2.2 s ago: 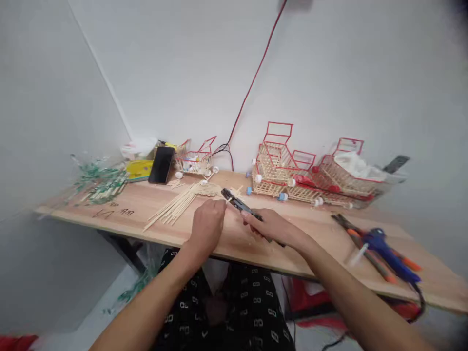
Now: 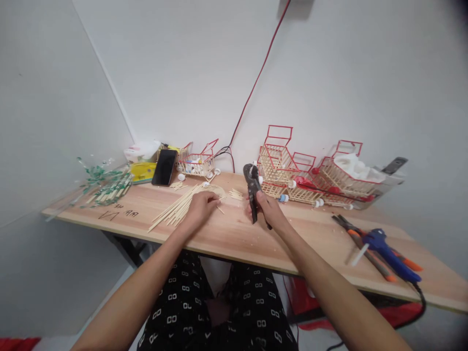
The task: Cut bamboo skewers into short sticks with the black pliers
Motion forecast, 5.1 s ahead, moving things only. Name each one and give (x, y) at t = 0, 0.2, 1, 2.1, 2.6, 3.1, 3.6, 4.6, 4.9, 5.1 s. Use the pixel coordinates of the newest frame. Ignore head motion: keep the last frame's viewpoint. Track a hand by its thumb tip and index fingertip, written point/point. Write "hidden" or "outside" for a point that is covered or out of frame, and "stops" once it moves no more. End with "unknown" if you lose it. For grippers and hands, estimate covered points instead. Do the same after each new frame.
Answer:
black pliers: (253, 187) (263, 187) (264, 187) (257, 197) (258, 191) (259, 195) (259, 195) (262, 190) stops
short bamboo stick: (220, 210) (220, 210) (226, 207) (249, 202) (250, 204) (247, 204) (249, 203) (250, 210) stops
left hand: (219, 201)/(218, 204) (228, 189)/(227, 193) (223, 206)/(224, 207) (247, 205)/(246, 203) (254, 201)/(250, 203) (248, 200)/(250, 200) (254, 200)/(249, 202) (255, 211)/(251, 215) (251, 219)/(250, 217) (251, 216)/(251, 218)
right hand: (258, 193)/(247, 200) (267, 194)/(252, 196) (270, 194)/(253, 195) (250, 205)/(249, 203) (249, 204)/(251, 210) (247, 208)/(248, 206) (248, 207)/(249, 204) (252, 202)/(252, 204) stops

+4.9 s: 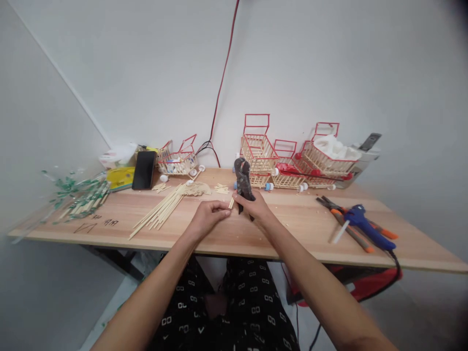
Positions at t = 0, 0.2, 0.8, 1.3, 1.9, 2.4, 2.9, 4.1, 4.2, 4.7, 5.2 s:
black pliers: (244, 180) (243, 180) (242, 181) (240, 195) (229, 200) (226, 203) (221, 209) (221, 210) (220, 210) (218, 207) (217, 206)
short bamboo stick: (230, 203) (230, 203) (230, 201) (214, 196) (213, 197) (211, 204) (208, 209) (200, 205) stops
short bamboo stick: (232, 204) (232, 203) (232, 201) (215, 195) (215, 196) (213, 203) (209, 208) (202, 205) stops
left hand: (233, 213)/(233, 211) (232, 210)/(234, 211) (237, 204)/(234, 207) (219, 201)/(217, 204) (217, 203)/(216, 206) (217, 208)/(215, 214) (210, 212)/(210, 220) (201, 210)/(205, 211) (202, 211)/(205, 212) (204, 212)/(206, 214) (204, 211)/(207, 211)
right hand: (233, 195)/(236, 198) (233, 195)/(236, 199) (232, 196)/(234, 198) (243, 201)/(246, 214) (232, 205)/(238, 220) (228, 208)/(244, 225) (222, 212)/(240, 230) (224, 207)/(228, 230) (224, 208)/(227, 229) (223, 210)/(233, 232) (221, 211)/(233, 230)

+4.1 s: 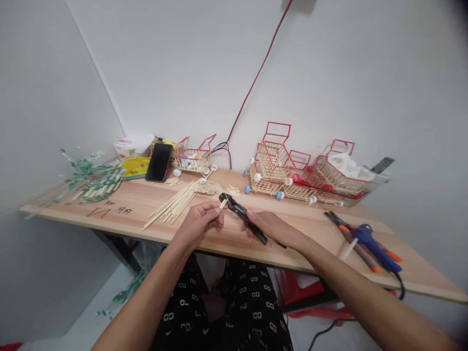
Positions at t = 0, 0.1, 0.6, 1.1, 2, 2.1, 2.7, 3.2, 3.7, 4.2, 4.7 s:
black pliers: (241, 212) (240, 211) (238, 208) (237, 207) (236, 201) (238, 202) (237, 206) (236, 208) (234, 209) (234, 210) (240, 213)
right hand: (247, 210)/(243, 232) (248, 210)/(243, 232) (246, 212)/(249, 235) (244, 213)/(249, 233) (245, 203)/(250, 228) (246, 203)/(247, 229) (244, 212)/(246, 231) (242, 214)/(249, 233) (241, 216)/(253, 232) (239, 218)/(249, 231) (248, 212)/(247, 235)

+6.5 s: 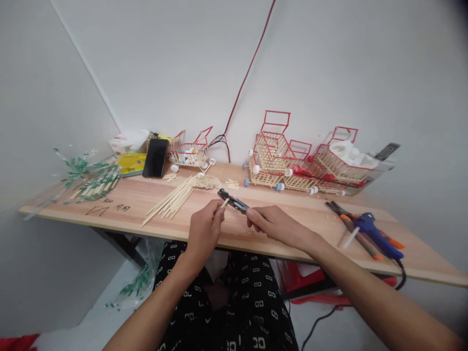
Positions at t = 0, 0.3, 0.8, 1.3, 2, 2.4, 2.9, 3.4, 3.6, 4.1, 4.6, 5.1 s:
black pliers: (237, 204) (238, 204) (259, 195) (274, 199) (245, 219) (244, 221) (242, 220) (239, 213) stops
left hand: (223, 209)/(228, 208) (222, 209)/(228, 207) (227, 208)/(230, 210) (229, 207)/(231, 209) (225, 209)/(229, 215) (228, 211)/(231, 216) (228, 213)/(232, 219) (227, 210)/(231, 215) (228, 210)/(231, 215) (225, 208)/(228, 213) stops
right hand: (246, 210)/(250, 229) (243, 212)/(254, 230) (268, 196)/(250, 207) (266, 214)/(258, 225) (259, 221)/(243, 245) (257, 222)/(247, 248) (254, 226)/(248, 250) (246, 226)/(257, 246) (247, 222)/(254, 247) (252, 217)/(246, 242) (249, 220)/(247, 241) (244, 225)/(253, 243)

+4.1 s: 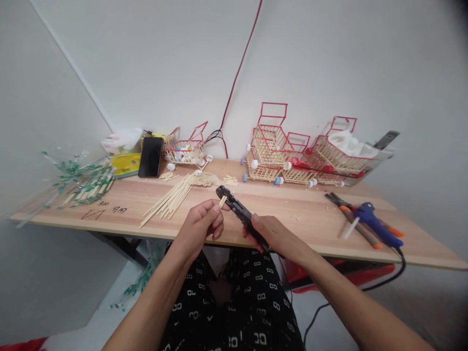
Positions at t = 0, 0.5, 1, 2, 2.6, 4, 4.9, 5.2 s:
black pliers: (238, 210) (237, 207) (237, 207) (245, 181) (242, 181) (257, 164) (269, 162) (269, 162)
short bamboo stick: (222, 202) (223, 202) (222, 203) (237, 215) (236, 211) (229, 190) hidden hidden
short bamboo stick: (224, 201) (224, 201) (224, 202) (238, 215) (237, 211) (230, 189) hidden hidden
left hand: (223, 205)/(227, 211) (225, 205)/(228, 210) (225, 204)/(229, 209) (242, 210)/(246, 220) (241, 215)/(243, 223) (234, 194)/(229, 198) unknown
right hand: (252, 213)/(247, 239) (249, 216)/(248, 238) (244, 222)/(253, 239) (235, 203)/(242, 207) (236, 203)/(241, 205) (247, 181)/(249, 184) (258, 171)/(255, 177) (258, 172)/(255, 176)

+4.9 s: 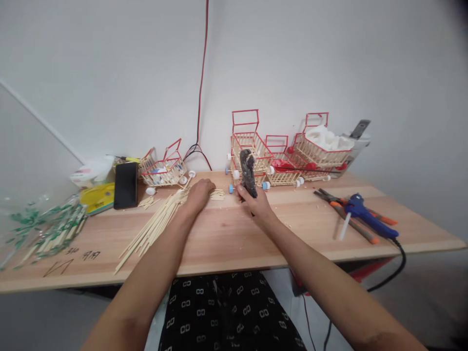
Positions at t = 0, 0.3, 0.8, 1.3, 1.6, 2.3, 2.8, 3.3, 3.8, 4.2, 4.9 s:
black pliers: (248, 174) (249, 173) (246, 175) (244, 177) (243, 176) (241, 179) (239, 182) (239, 183) (246, 177) (245, 178) (241, 181)
long bamboo skewer: hidden hidden hidden hidden hidden hidden (142, 233) (188, 195) (239, 195) (237, 197) (235, 193)
right hand: (238, 186)/(237, 191) (239, 186)/(238, 190) (237, 186)/(237, 192) (237, 188)/(238, 194) (237, 189)/(237, 193) (236, 192)/(234, 193) (234, 194)/(233, 195) (233, 196)/(232, 200) (236, 194)/(240, 202) (235, 194)/(240, 201) (232, 199)/(237, 203)

